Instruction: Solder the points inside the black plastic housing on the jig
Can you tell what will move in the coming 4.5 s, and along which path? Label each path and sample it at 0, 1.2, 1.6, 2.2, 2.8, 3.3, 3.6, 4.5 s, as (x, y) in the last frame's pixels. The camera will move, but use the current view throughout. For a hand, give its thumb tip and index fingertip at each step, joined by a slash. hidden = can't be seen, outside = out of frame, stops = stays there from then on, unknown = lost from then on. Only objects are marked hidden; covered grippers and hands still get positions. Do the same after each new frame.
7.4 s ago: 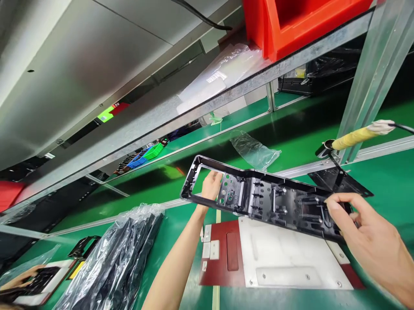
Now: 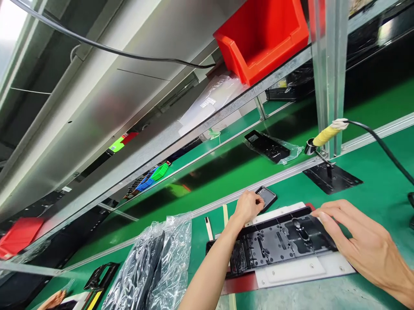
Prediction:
yellow-handled soldering iron: (325, 135) (348, 118) (323, 159) (290, 213) (285, 217) (286, 222) (288, 218) (292, 217)
left hand: (267, 201)/(264, 197) (294, 247)/(299, 248) (288, 254)/(294, 248) (259, 268)/(264, 259) (259, 269)/(263, 260) (256, 259)/(262, 255) (251, 210)/(254, 213) (257, 203)/(261, 205)
right hand: (323, 222)/(317, 220) (344, 115)/(345, 103) unknown

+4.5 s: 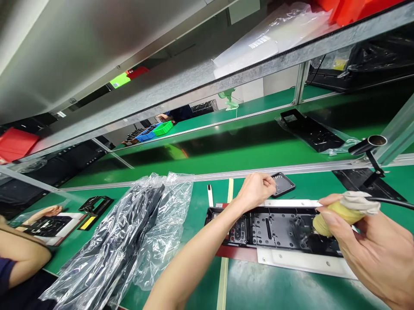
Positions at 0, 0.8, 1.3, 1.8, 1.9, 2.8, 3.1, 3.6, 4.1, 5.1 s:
yellow-handled soldering iron: (338, 215) (341, 217) (340, 217) (340, 218) (340, 217) (339, 224) (339, 221) (336, 218) stops
left hand: (274, 188)/(276, 190) (302, 217)/(306, 221) (296, 219)/(306, 220) (294, 219)/(303, 216) (292, 214)/(300, 210) (277, 182)/(273, 176) (277, 179)/(272, 178) (275, 178)/(272, 179) (275, 187)/(271, 190) (268, 228)/(270, 231)
right hand: (327, 213)/(325, 205) (326, 214)/(326, 206) (326, 215)/(326, 208) (328, 216)/(327, 209) (328, 216)/(328, 209) (322, 223)/(324, 215) (326, 219)/(325, 211) (324, 216)/(323, 206) (322, 217)/(323, 208) (320, 218)/(323, 214)

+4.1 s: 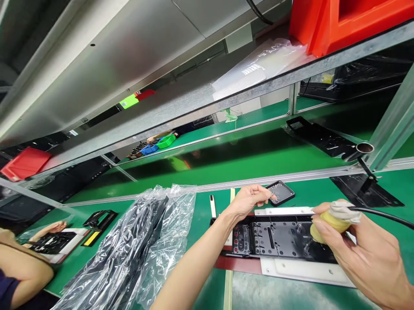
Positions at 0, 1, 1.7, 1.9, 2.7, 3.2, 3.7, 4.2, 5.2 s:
left hand: (274, 195)/(270, 198) (270, 236)/(272, 239) (274, 244)/(283, 242) (272, 245)/(279, 240) (266, 211)/(270, 211) (279, 191)/(276, 186) (268, 195)/(268, 198) (270, 224)/(275, 226) (269, 231)/(276, 226)
right hand: (318, 222)/(319, 213) (315, 222)/(319, 219) (313, 223)/(319, 224) (311, 222)/(317, 222) (314, 224)/(316, 217) (318, 225)/(319, 217) (316, 224)/(319, 220) (311, 223)/(320, 224) (311, 224)/(317, 224)

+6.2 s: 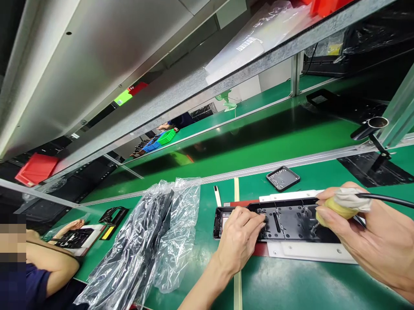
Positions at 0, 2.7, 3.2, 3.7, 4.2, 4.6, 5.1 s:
yellow-handled soldering iron: (337, 208) (341, 202) (339, 205) (327, 203) (322, 203) (322, 202) (318, 202)
right hand: (320, 209)/(326, 207) (325, 174)/(338, 204) (333, 171)/(342, 208) (330, 164)/(342, 202) (326, 163)/(341, 197) (327, 163)/(343, 198) (321, 163)/(342, 200)

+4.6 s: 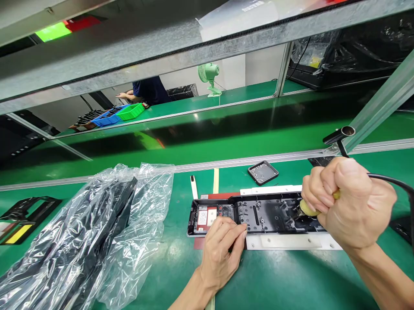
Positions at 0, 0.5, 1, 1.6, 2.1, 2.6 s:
right hand: (337, 158)/(338, 195) (333, 158)/(338, 197) (329, 161)/(337, 195) (328, 163)/(337, 196) (335, 164)/(342, 198) (332, 163)/(341, 200)

